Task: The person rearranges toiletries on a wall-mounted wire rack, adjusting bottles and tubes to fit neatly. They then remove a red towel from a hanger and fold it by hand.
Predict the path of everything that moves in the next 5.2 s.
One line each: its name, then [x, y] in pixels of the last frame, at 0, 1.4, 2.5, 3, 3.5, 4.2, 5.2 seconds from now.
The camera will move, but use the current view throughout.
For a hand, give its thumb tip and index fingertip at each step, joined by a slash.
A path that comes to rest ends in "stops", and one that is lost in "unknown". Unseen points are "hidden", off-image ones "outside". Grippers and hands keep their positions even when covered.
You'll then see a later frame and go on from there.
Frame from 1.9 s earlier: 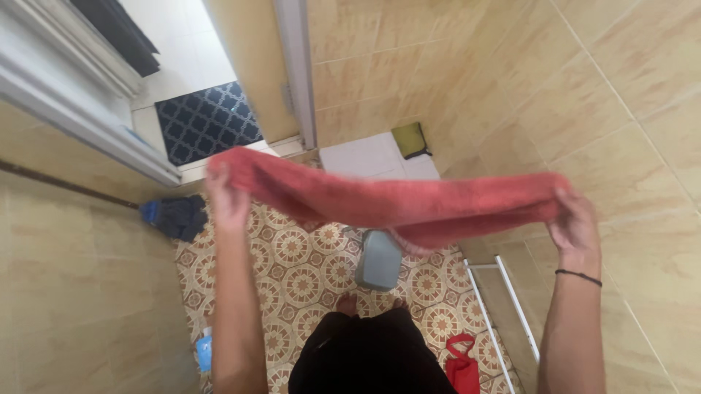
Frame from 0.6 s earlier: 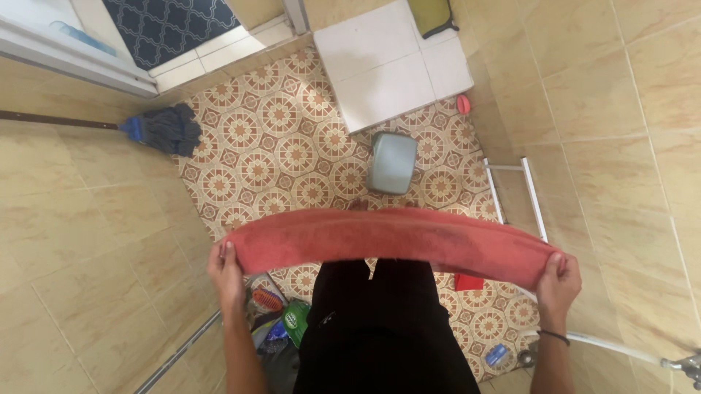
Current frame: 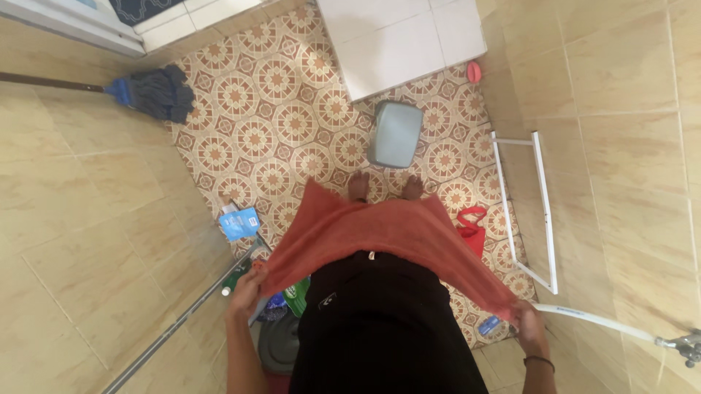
red towel: [381, 228] [386, 215] [392, 187] [387, 208] [386, 202] [388, 206] [378, 208]
left hand: [267, 267]/[272, 265] [264, 218]/[265, 222] [280, 221]/[275, 228] [263, 246]/[261, 255] [288, 202]/[285, 211] [285, 218]/[282, 225] [278, 240]/[272, 247]
right hand: [513, 295]/[505, 294] [541, 239]/[539, 242] [506, 235]/[507, 238] [524, 257]/[523, 266] [507, 227]/[507, 235] [503, 229]/[503, 236] [494, 250]/[499, 257]

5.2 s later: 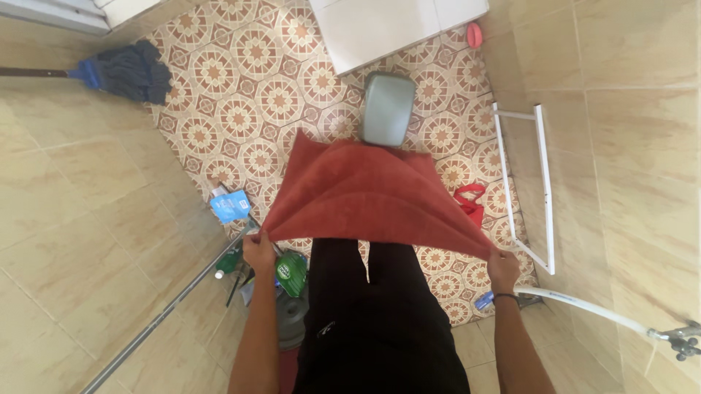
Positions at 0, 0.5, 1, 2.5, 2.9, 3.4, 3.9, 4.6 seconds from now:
red towel: [370, 195] [364, 200] [364, 204] [367, 197] [369, 205] [366, 216] [396, 178] [515, 94]
left hand: [264, 227]/[258, 234] [265, 249]/[260, 252] [258, 240]/[255, 236] [266, 229]/[260, 232] [248, 233]/[239, 239] [242, 212]/[237, 215] [157, 158]/[145, 147] outside
right hand: [493, 241]/[497, 248] [483, 265]/[480, 276] [495, 259]/[501, 261] [485, 260]/[482, 267] [501, 262]/[499, 269] [509, 251]/[501, 259] [603, 201]/[609, 197] outside

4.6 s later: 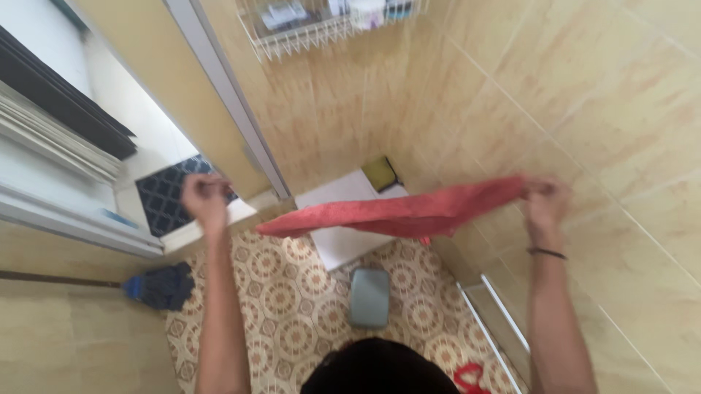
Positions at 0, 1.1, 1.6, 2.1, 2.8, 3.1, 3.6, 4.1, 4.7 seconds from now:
red towel: [400, 216] [553, 243] [485, 249] [377, 183] [368, 198] [364, 218] [367, 227] [343, 226] [362, 255]
left hand: [217, 181]/[214, 182] [389, 274]/[396, 280] [327, 198]/[323, 198] [231, 138]/[225, 130] [210, 145]/[203, 145] [192, 173]/[182, 173] [224, 204]/[223, 193] [212, 220]/[214, 215] [224, 224]/[224, 230]
right hand: [527, 178]/[528, 183] outside outside [582, 155]/[607, 164] [553, 134]/[578, 121] [546, 168]/[563, 162] [512, 182]/[515, 173] [470, 186]/[479, 194] [477, 193]/[476, 200]

